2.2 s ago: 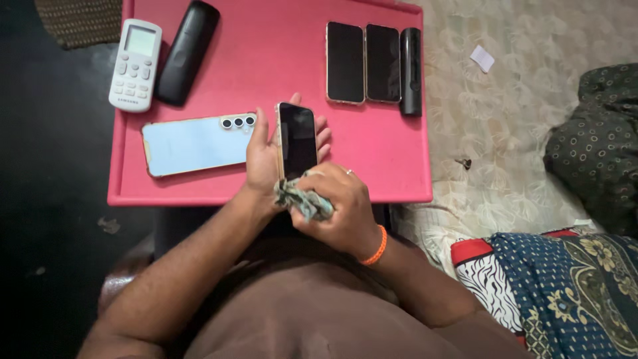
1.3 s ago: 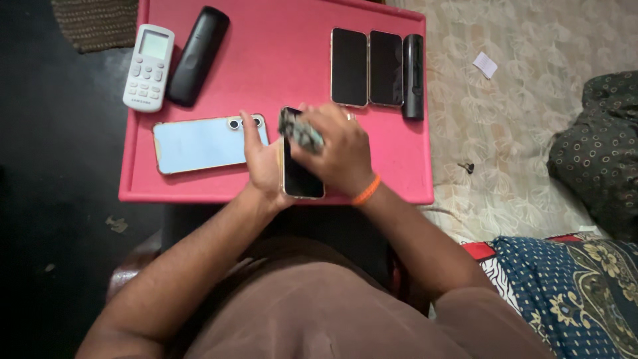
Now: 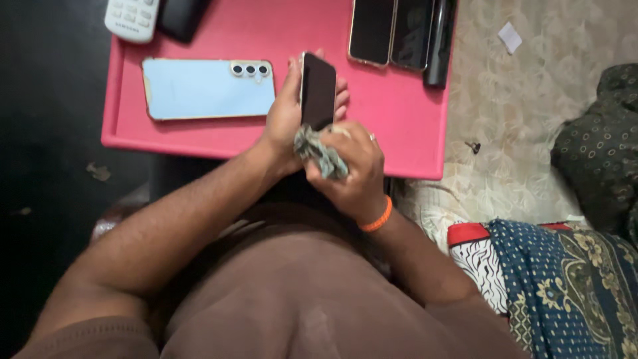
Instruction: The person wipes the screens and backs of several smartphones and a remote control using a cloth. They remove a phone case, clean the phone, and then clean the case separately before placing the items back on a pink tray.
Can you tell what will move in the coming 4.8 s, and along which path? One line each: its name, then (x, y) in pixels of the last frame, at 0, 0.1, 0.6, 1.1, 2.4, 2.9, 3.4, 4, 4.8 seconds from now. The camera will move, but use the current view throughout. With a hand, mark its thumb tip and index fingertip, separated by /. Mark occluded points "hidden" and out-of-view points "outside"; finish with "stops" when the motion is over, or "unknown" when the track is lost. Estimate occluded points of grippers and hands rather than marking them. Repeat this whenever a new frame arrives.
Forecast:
crumpled green checked cloth: (319, 152) (316, 135) (316, 59) (324, 145) (372, 76) (372, 70) (385, 70) (390, 67) (307, 112)
smartphone with dark screen and clear rim: (318, 98) (318, 93) (313, 120) (313, 110) hidden outside outside stops
white-edged smartphone with black screen: (372, 28) (372, 28) (372, 28) (372, 28) (372, 28) (372, 28) (372, 28) (343, 5) (309, 69)
transparent phone case: (372, 28) (372, 28) (372, 28) (372, 28) (372, 28) (372, 28) (372, 28) (343, 5) (309, 69)
left hand: (288, 59)/(326, 49) (284, 57)/(324, 52) (282, 73)/(330, 72) (289, 60)/(339, 84) unknown
right hand: (309, 160)/(320, 139) (301, 144)/(315, 122) (303, 71)/(322, 57) (313, 155)/(326, 137) (379, 79)/(364, 63) (375, 73)/(363, 56) (393, 70)/(381, 57) (402, 69)/(393, 62) (298, 123)/(311, 102)

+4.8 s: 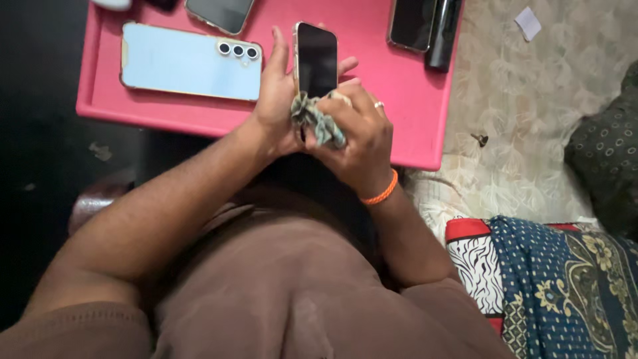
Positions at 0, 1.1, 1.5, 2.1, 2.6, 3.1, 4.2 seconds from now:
crumpled green checked cloth: (317, 120) (325, 76) (341, 62) (317, 61) (330, 95) (327, 73) (332, 125)
white-edged smartphone with black screen: (317, 72) (326, 100) (322, 98) (324, 101) (323, 92) (331, 99) (349, 77)
transparent phone case: (317, 72) (326, 100) (322, 98) (324, 101) (323, 92) (331, 99) (349, 77)
left hand: (268, 37)/(340, 49) (277, 34)/(345, 41) (276, 54)/(341, 56) (270, 36)/(346, 50) (267, 48)/(338, 47) (282, 38)/(350, 46) (280, 41)/(349, 39)
right hand: (307, 130)/(321, 110) (303, 91)/(329, 65) (327, 76)/(351, 64) (297, 81)/(324, 55) (310, 116)/(333, 87) (301, 93)/(331, 66) (312, 136)/(330, 109)

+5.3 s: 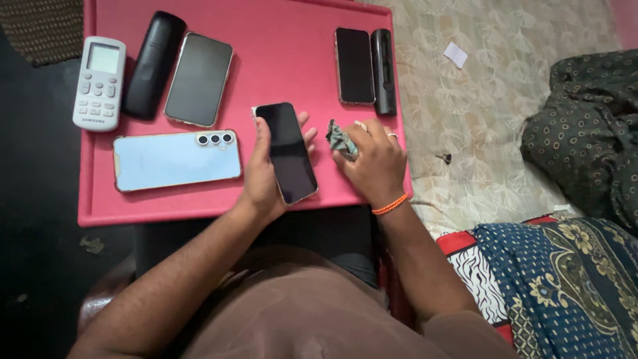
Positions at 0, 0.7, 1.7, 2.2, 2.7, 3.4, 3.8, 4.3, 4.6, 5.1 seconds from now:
crumpled green checked cloth: (341, 140) (371, 146) stops
white-edged smartphone with black screen: (286, 153) (289, 155) (284, 174) (280, 175) (278, 174) (291, 158) (310, 147) (295, 128) (279, 111) (248, 108)
transparent phone case: (286, 153) (289, 155) (285, 174) (281, 175) (278, 174) (292, 158) (311, 148) (303, 123) (303, 113) (316, 99)
left hand: (255, 121)/(293, 109) (249, 128)/(295, 124) (263, 126)/(287, 127) (278, 127)/(292, 135) (273, 120)/(287, 127) (285, 105)/(296, 99) (286, 135)/(315, 94) (297, 110)/(297, 85) (264, 87)/(259, 56) (165, 72)/(240, 52)
right hand: (333, 152)/(345, 132) (300, 181)/(289, 160) (305, 192)/(287, 176) (302, 195)/(284, 178) (300, 193)/(280, 173) (311, 176)/(292, 160) (323, 163)/(307, 152) (332, 147)/(306, 137) (329, 143)/(307, 138) (317, 135)/(332, 106)

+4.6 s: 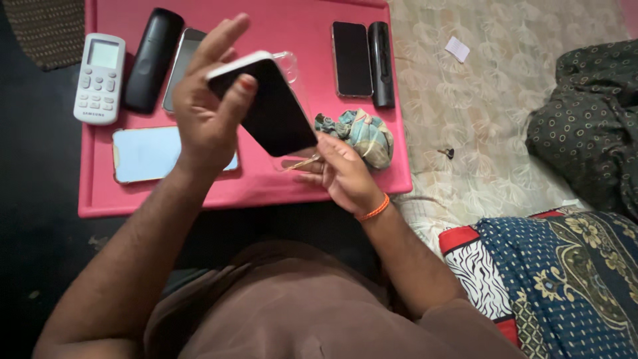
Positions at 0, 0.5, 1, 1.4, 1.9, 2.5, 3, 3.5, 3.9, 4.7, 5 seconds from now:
crumpled green checked cloth: (361, 137) (361, 137) (361, 137) (320, 123) (288, 86) (310, 130) (273, 158) (286, 151) (284, 192) (324, 159) (322, 153)
white-edged smartphone with black screen: (265, 106) (238, 105) (234, 123) (256, 140) (278, 157) (275, 159) (253, 158) (269, 169) (258, 162) (287, 171) (278, 156)
transparent phone case: (296, 110) (308, 95) (290, 87) stops
left hand: (247, 83)/(243, 53) (155, 73)/(227, 50) (171, 91)/(244, 80) (205, 103)/(276, 96) (231, 128)/(302, 141) (247, 122)/(278, 139) (246, 129)/(243, 103) (243, 141)/(261, 118) (230, 127)/(256, 124) (283, 148)/(277, 119) (272, 135)/(264, 109)
right hand: (324, 138)/(302, 135) (310, 131)/(326, 102) (336, 144)/(354, 97) (316, 140)/(326, 108) (284, 106)/(279, 80) (304, 148)/(305, 106) (257, 184)/(262, 148) (271, 162)/(277, 134) (266, 218)/(277, 172) (307, 168)/(314, 143) (303, 160)/(310, 133)

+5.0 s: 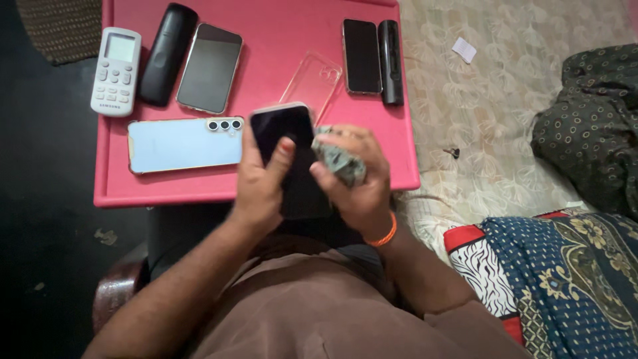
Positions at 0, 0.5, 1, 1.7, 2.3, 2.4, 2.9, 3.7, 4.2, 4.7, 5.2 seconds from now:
crumpled green checked cloth: (339, 160) (346, 138) (333, 176) (331, 189) (304, 174) (308, 174) (305, 184) (308, 207) (337, 169) (328, 176) (328, 167)
white-edged smartphone with black screen: (291, 160) (304, 180) (311, 204) (304, 215) (285, 152) (293, 192) (271, 146) (232, 145) (248, 135) (250, 150) (257, 154)
left hand: (286, 139)/(277, 112) (309, 164)/(299, 132) (322, 222)/(347, 203) (323, 237)/(332, 226) (296, 152)/(298, 144) (288, 150)/(294, 140) (261, 130)/(260, 121) (170, 94)/(227, 107) (215, 113)/(255, 62) (244, 132)/(281, 79) (245, 130)/(281, 89)
right hand: (317, 165)/(325, 137) (324, 144)/(335, 116) (325, 195)/(306, 167) (328, 211)/(310, 184) (288, 187)/(288, 157) (290, 185)/(290, 157) (289, 194)/(293, 170) (284, 204)/(290, 212) (326, 170)/(328, 149) (323, 185)/(314, 164) (326, 174)/(321, 155)

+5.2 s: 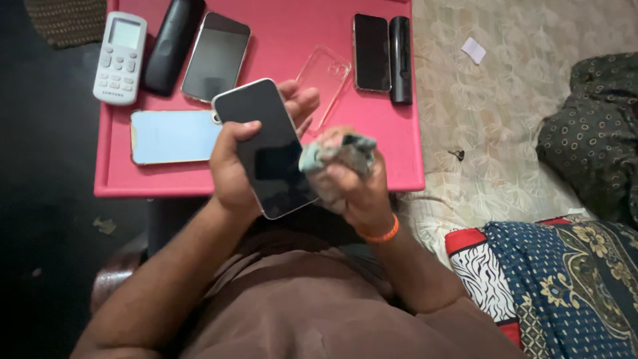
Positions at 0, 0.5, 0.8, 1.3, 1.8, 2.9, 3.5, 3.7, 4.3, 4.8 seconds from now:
crumpled green checked cloth: (337, 165) (347, 148) (297, 172) (273, 197) (294, 190) (275, 232) (287, 210) (298, 180) (285, 193) (280, 199)
white-edged smartphone with black screen: (266, 149) (281, 151) (296, 138) (263, 139) (260, 140) (247, 157) (251, 177) (272, 193) (257, 168) (265, 137)
left hand: (255, 124)/(292, 84) (271, 127)/(301, 84) (241, 123)/(320, 108) (201, 109)/(278, 81) (223, 119)/(262, 96) (215, 116)/(261, 130) (207, 140)/(283, 91) (261, 172)/(291, 114) (227, 139)/(263, 100) (226, 111)/(279, 81)
right hand: (335, 171)/(330, 153) (344, 150)/(338, 133) (283, 180)/(284, 157) (266, 203)/(263, 185) (280, 205)/(284, 175) (262, 230)/(260, 220) (270, 222)/(276, 196) (281, 190)/(289, 165) (264, 238)/(283, 176) (265, 237)/(272, 193)

